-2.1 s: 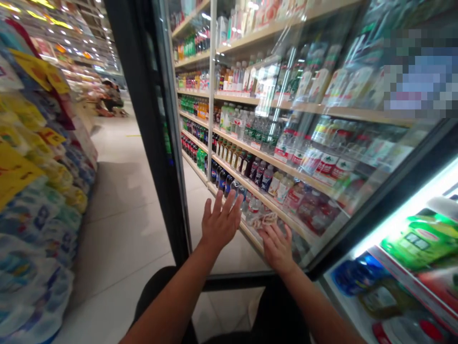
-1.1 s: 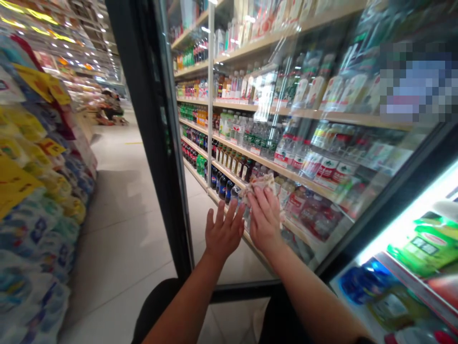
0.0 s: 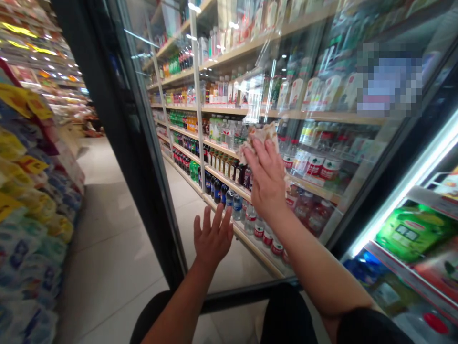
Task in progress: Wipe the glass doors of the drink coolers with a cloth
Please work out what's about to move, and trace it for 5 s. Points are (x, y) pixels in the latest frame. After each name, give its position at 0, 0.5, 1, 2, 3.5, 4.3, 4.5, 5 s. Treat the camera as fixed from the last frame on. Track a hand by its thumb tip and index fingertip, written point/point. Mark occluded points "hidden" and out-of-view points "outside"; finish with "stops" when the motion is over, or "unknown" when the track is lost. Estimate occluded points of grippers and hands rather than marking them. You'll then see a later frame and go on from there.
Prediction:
crumpled beige cloth: (262, 140) (265, 164) (310, 159) (293, 125) (347, 183) (280, 214) (288, 200) (251, 241)
right hand: (254, 179)/(237, 158) (273, 184)/(258, 170) (305, 182)/(304, 165) (284, 159)/(276, 134) (333, 196)/(340, 180) (278, 234)/(270, 221) (277, 227)/(271, 213) (251, 257)/(236, 249)

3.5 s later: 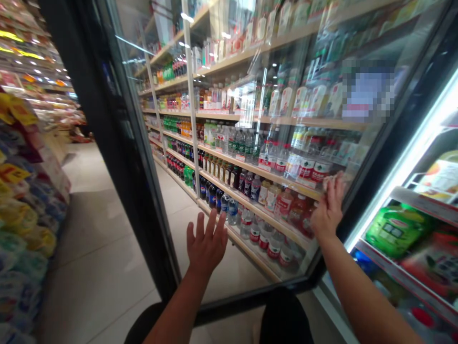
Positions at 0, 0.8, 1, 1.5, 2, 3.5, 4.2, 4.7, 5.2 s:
crumpled beige cloth: (334, 185) (273, 217) (280, 204) (246, 245) (247, 252) (339, 187) (255, 207) (265, 180) (353, 154)
right hand: (322, 198)/(328, 182) (272, 237)/(263, 225) (271, 230)/(264, 216) (246, 262)/(231, 254) (256, 262)/(241, 259) (321, 201)/(332, 185) (259, 224)/(245, 214) (267, 206)/(255, 194) (340, 168)/(346, 151)

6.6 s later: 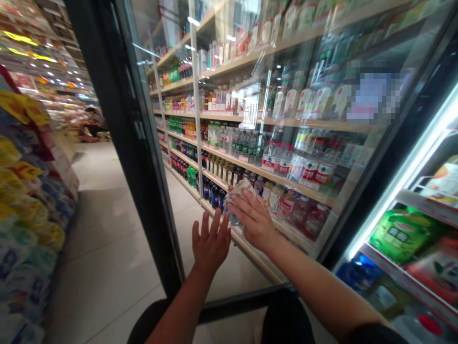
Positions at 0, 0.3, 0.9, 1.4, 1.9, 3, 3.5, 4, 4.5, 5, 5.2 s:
crumpled beige cloth: (240, 192) (237, 191) (271, 128) (360, 125) (380, 112) (230, 183) (219, 186) (222, 135) (278, 79) (314, 44) (344, 29)
right hand: (245, 217)/(228, 205) (239, 215)/(224, 202) (268, 163)/(252, 142) (344, 149)/(347, 124) (362, 126)/(367, 103) (237, 210)/(220, 200) (226, 211)/(210, 201) (230, 172)/(206, 161) (276, 121)/(253, 100) (305, 82)/(294, 55) (330, 81)/(323, 41)

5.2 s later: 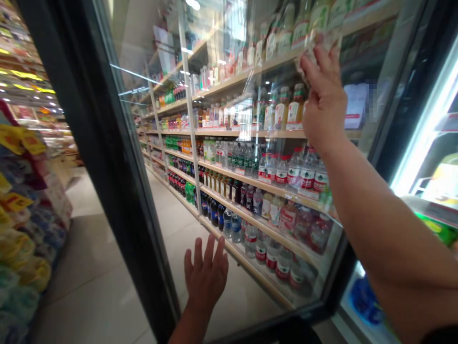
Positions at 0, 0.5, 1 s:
crumpled beige cloth: (320, 50) (374, 78) (368, 158)
right hand: (314, 96)/(302, 61) (360, 100)/(360, 73) (354, 169)/(360, 147)

